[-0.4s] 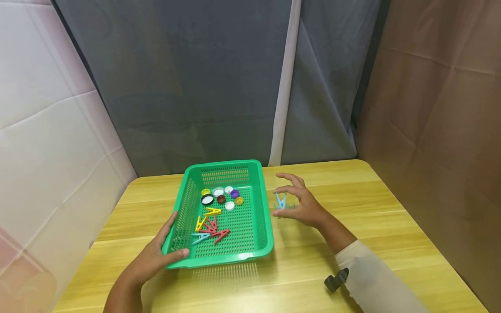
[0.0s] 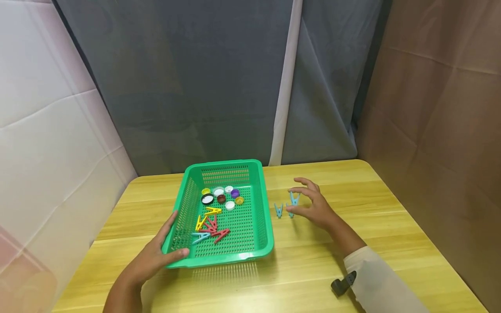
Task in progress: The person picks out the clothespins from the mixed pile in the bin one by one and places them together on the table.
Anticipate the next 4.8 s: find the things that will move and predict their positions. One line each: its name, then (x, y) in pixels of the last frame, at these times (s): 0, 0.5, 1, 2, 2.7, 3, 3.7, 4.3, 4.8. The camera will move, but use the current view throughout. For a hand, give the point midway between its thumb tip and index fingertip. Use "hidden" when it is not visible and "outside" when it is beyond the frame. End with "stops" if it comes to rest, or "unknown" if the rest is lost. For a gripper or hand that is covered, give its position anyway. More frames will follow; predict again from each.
light blue clothespin: (295, 200) (302, 201) (304, 206) (302, 211) stops
right hand: (276, 199) (286, 200) (286, 205) (285, 208) (289, 209) (289, 209) (289, 206) (278, 197) (253, 189)

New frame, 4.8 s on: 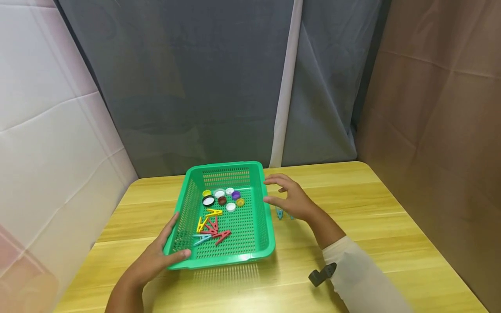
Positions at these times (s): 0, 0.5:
right hand: (254, 190) (222, 199)

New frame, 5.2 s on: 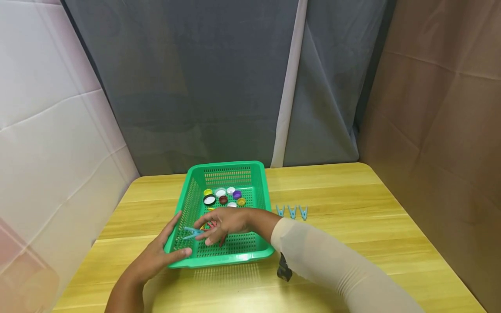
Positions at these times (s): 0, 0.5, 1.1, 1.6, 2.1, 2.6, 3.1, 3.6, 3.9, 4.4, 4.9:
light blue clothespin: (193, 232) (198, 234) (206, 250) (204, 252) (203, 251) (200, 243) (201, 233) (213, 224) (223, 218) (237, 216) (245, 216)
right hand: (190, 235) (193, 234) (198, 248) (201, 254) (202, 253) (198, 248) (198, 237) (205, 227) (211, 222) (221, 219) (229, 219)

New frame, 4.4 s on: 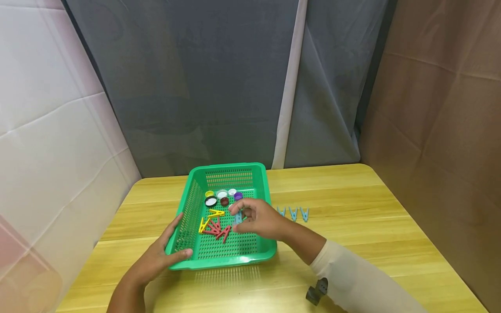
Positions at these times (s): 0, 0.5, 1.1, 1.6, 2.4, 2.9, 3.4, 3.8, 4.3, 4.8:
light blue clothespin: (239, 218) (247, 218) (259, 211) (263, 214) (285, 213) (287, 217) (284, 227) (285, 230) stops
right hand: (223, 221) (231, 221) (243, 208) (248, 212) (271, 211) (273, 216) (271, 223) (272, 228) stops

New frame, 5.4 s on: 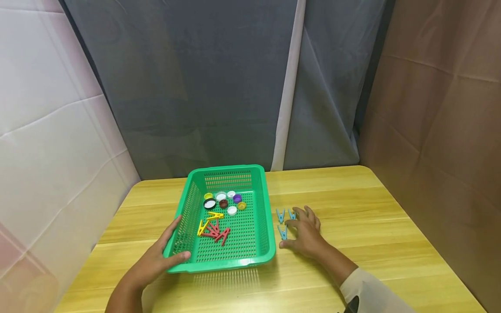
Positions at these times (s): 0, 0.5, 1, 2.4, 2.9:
right hand: (271, 233) (271, 233) (271, 233) (262, 204) (241, 202)

